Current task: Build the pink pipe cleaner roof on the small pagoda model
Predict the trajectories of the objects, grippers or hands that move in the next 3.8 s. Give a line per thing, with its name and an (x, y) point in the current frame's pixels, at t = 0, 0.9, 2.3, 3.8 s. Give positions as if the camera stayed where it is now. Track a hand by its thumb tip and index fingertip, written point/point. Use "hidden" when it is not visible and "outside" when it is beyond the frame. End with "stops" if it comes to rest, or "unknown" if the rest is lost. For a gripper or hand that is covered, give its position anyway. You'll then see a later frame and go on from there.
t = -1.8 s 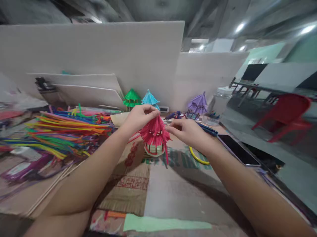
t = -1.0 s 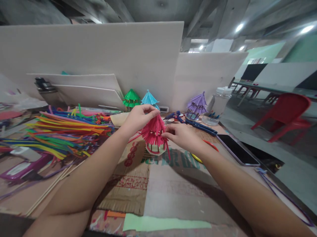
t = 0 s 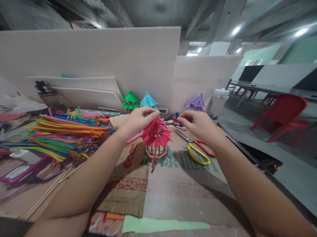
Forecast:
pink-roofed pagoda model: (157, 136) (139, 128) (159, 136) (153, 134)
pink pipe cleaner piece: (154, 159) (156, 132) (152, 160) (150, 165)
left hand: (160, 112)/(158, 115) (139, 103)/(138, 105) (163, 115)/(161, 115) (152, 106)/(150, 110)
right hand: (178, 118)/(177, 122) (181, 117)/(182, 121) (165, 159)/(169, 161) (176, 136)/(176, 139)

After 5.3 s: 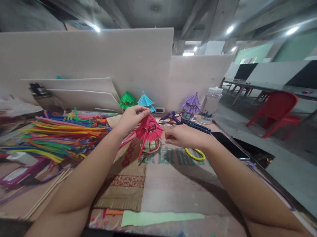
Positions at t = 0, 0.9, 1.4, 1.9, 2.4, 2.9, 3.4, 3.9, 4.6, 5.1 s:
scissors with yellow and red handles: (194, 151) (194, 151) (188, 142) (186, 142) (182, 127) (183, 139) (181, 141) (181, 141) (187, 127) (178, 139)
pink pipe cleaner piece: (141, 152) (153, 150) (153, 155) (153, 154) (147, 156) (142, 154) (151, 161) (149, 162) (139, 163) (139, 163)
left hand: (152, 111)/(150, 114) (148, 108)/(147, 112) (148, 108)/(146, 113) (149, 108)/(148, 113) (146, 107)/(145, 111) (148, 108)/(147, 112) (152, 111)/(152, 114) (153, 111)/(151, 115) (148, 108)/(148, 112) (153, 112)/(152, 114)
right hand: (168, 140)/(170, 144) (167, 140)/(169, 142) (193, 150)/(189, 141) (190, 146)/(187, 137) (182, 138)/(176, 128) (178, 148)/(178, 141) (175, 149)/(173, 142) (176, 149)/(173, 143) (180, 134)/(179, 129) (176, 134)/(176, 131)

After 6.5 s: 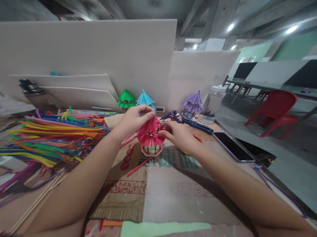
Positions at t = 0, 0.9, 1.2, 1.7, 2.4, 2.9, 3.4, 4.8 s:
right hand: (161, 130)/(161, 131) (156, 138)/(165, 135) (163, 132)/(161, 128) (164, 132)/(160, 127) (158, 137)/(161, 134) (158, 130)/(158, 133) (157, 129)/(160, 134) (163, 123)/(169, 130)

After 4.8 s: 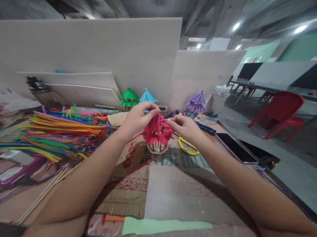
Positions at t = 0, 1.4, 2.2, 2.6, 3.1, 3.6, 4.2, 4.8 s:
right hand: (166, 122)/(172, 129) (169, 124)/(164, 126) (173, 124)/(170, 127) (165, 139)/(163, 132) (164, 131)/(163, 134) (168, 127)/(165, 130) (164, 133)/(161, 136) (179, 116)/(179, 118)

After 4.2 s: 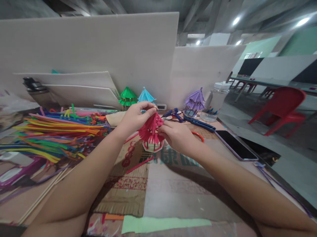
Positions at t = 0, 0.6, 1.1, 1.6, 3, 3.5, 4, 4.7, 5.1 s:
pink-roofed pagoda model: (153, 132) (153, 131) (153, 131) (155, 131) (160, 133) (160, 131) stops
blue hot glue gun: (173, 114) (173, 114) (173, 114) (173, 114) (173, 114) (173, 114) (175, 113) (175, 113) (183, 99)
left hand: (157, 109)/(157, 111) (154, 108)/(153, 110) (153, 107)/(152, 110) (156, 109)/(156, 109) (165, 119)/(166, 119) (162, 116)/(160, 112) (159, 113)/(158, 113) (159, 113)/(156, 113) (157, 113)/(158, 116)
right hand: (162, 132)/(160, 135) (177, 114)/(177, 116) (191, 120)/(193, 124) (201, 97)/(196, 99) (183, 113)/(175, 111) (182, 121)/(181, 120) (182, 123)/(181, 120) (174, 117)/(175, 114) (178, 106)/(179, 107)

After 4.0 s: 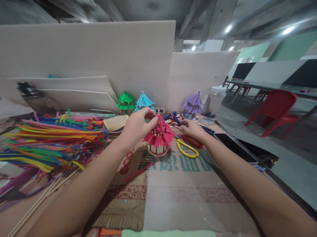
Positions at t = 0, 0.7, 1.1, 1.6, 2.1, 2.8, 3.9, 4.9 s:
blue hot glue gun: (174, 117) (174, 117) (184, 105) (189, 111) (183, 114) stops
right hand: (181, 126)/(179, 123) (172, 120)/(174, 118) (177, 110)/(177, 111) (184, 120)/(185, 123) (180, 123)/(185, 126) (180, 124)/(181, 122) stops

